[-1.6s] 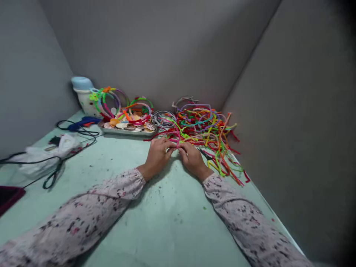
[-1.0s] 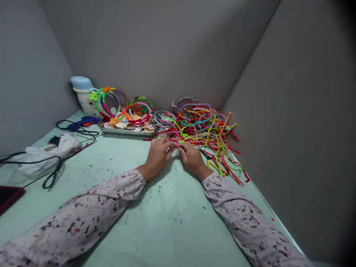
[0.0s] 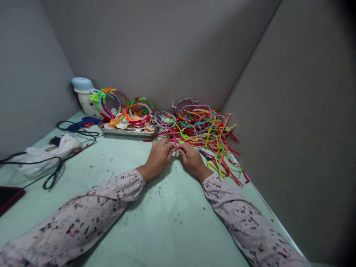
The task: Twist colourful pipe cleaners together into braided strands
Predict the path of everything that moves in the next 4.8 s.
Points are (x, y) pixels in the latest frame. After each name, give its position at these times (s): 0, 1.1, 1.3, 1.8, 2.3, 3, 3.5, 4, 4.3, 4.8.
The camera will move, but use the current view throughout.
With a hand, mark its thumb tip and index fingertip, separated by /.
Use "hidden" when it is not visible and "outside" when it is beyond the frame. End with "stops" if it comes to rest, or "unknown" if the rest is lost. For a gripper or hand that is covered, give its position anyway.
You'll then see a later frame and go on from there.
pink pipe cleaner strand: (175, 142) (172, 144) (172, 144) (172, 145) (174, 145) (173, 145) (174, 145) (176, 150) (175, 151) (175, 161)
left hand: (174, 149)/(175, 149) (174, 149)/(173, 153) (173, 150)/(173, 154) (175, 150)/(174, 155) (173, 150)/(174, 152) (173, 149)/(173, 153) (168, 145)/(169, 141) (172, 154)/(179, 154) (170, 154)/(177, 155) (173, 152)/(177, 151)

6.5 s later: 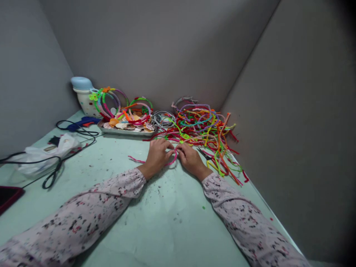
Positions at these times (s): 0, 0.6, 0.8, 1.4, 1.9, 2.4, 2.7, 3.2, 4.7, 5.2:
pink pipe cleaner strand: (172, 161) (172, 160) (172, 160) (172, 160) (169, 160) (169, 160) (168, 160) (168, 160) (162, 167) (159, 162)

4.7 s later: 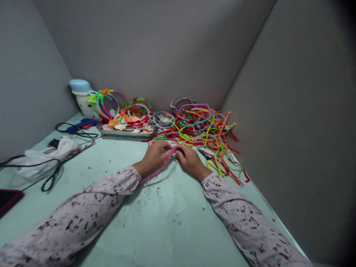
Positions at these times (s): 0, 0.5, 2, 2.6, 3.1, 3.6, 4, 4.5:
pink pipe cleaner strand: (161, 168) (158, 163) (154, 159) (155, 161) (154, 161) (159, 161) stops

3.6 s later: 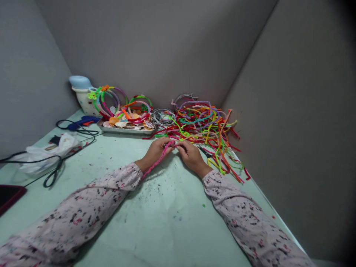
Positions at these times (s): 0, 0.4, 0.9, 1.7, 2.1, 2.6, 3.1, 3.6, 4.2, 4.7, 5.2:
pink pipe cleaner strand: (160, 159) (160, 158) (159, 158) (157, 155) (157, 155) (156, 154) (156, 154) (153, 151) (150, 139) stops

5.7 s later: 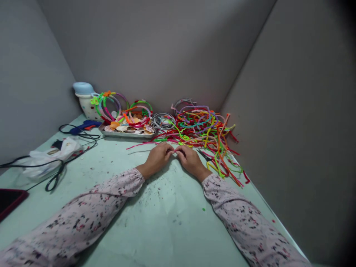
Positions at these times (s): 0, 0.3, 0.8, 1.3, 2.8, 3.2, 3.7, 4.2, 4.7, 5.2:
pink pipe cleaner strand: (151, 142) (152, 143) (154, 142) (156, 143) (159, 145) (158, 144) (171, 146) (167, 150) (160, 145) (171, 154)
left hand: (173, 152)/(174, 152) (173, 152)/(174, 153) (174, 153)/(174, 155) (174, 153)/(174, 155) (174, 152)/(173, 157) (173, 151)/(173, 154) (171, 147)/(174, 147) (173, 149)/(176, 140) (178, 159)/(181, 159) (173, 146)/(175, 141)
right hand: (179, 152)/(175, 151) (178, 153)/(175, 152) (179, 154)/(175, 153) (178, 154)/(175, 153) (177, 154)/(174, 153) (177, 153)/(174, 152) (182, 148)/(179, 147) (185, 146)/(183, 144) (189, 143)/(187, 142) (183, 148)/(180, 147)

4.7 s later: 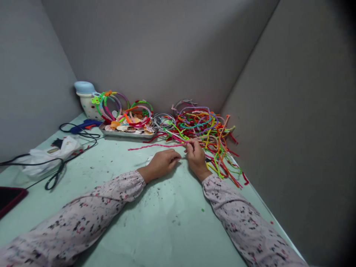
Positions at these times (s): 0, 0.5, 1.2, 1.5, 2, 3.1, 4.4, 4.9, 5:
pink pipe cleaner strand: (160, 145) (171, 155) (138, 193) (137, 195) (153, 175) (140, 188) (156, 167) (155, 164) (154, 161)
left hand: (178, 159)/(181, 160) (173, 147)/(176, 142) (175, 152)/(174, 153) (175, 153)/(173, 158) (174, 154)/(172, 158) (175, 153)/(173, 158) (174, 153)/(174, 152) stops
right hand: (189, 144)/(187, 143) (183, 149)/(180, 148) (178, 152)/(176, 149) (178, 154)/(175, 152) (178, 155)/(175, 155) (178, 154)/(175, 153) stops

